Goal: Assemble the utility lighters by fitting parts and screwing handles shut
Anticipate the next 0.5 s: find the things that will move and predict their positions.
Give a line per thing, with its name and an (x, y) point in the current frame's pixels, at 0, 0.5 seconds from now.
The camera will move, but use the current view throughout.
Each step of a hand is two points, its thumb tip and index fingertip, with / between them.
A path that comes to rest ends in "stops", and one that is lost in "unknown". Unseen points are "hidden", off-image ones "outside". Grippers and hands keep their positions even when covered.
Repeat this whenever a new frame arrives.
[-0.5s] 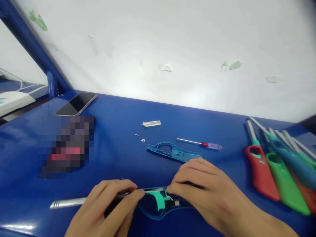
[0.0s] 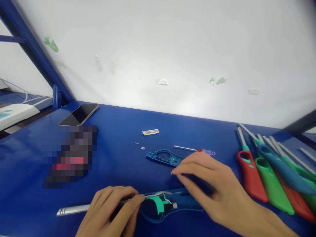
right hand: (182, 176)/(174, 178) (152, 139)/(147, 131)

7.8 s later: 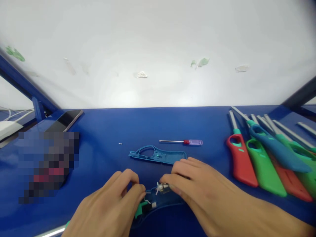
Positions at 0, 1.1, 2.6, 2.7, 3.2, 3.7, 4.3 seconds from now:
clear fuel tank: (165, 188) (162, 187) (161, 187) stops
small white valve lever: (158, 188) (154, 188) (153, 188) (153, 188) (153, 189) (150, 190) (150, 191)
left hand: (128, 195)/(141, 194) (138, 195)/(149, 184) (142, 193)/(150, 187) (141, 193)/(150, 187) (141, 191)/(151, 185) (134, 203)/(146, 188) (136, 197)/(145, 190)
right hand: (191, 196)/(164, 193) (185, 184)/(159, 188) (186, 186)/(157, 185) (186, 187)/(156, 185) (186, 187)/(156, 185) (171, 189)/(154, 186) (171, 188)/(152, 183)

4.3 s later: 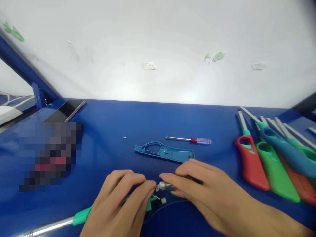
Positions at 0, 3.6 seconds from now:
small white valve lever: (157, 188) (161, 194)
right hand: (180, 186)/(159, 180) (187, 188)/(164, 186)

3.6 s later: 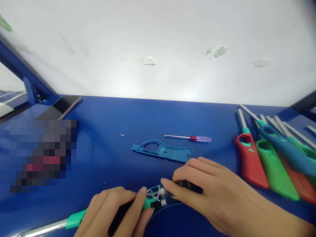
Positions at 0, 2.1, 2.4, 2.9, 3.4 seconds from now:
blue lighter body with metal nozzle and green trigger: hidden (145, 203) (142, 207) (112, 236) (122, 220)
blue handle cover half: (163, 151) (163, 151) (160, 148) (147, 184) (156, 194)
clear fuel tank: (166, 192) (174, 189) (171, 193) (154, 217) hidden
small white valve lever: (159, 194) (159, 194) (156, 197) (146, 219) hidden
right hand: (187, 189)/(162, 185) (175, 158)/(165, 152) (154, 155)/(154, 142) (134, 198)/(129, 178) (157, 224)/(139, 192)

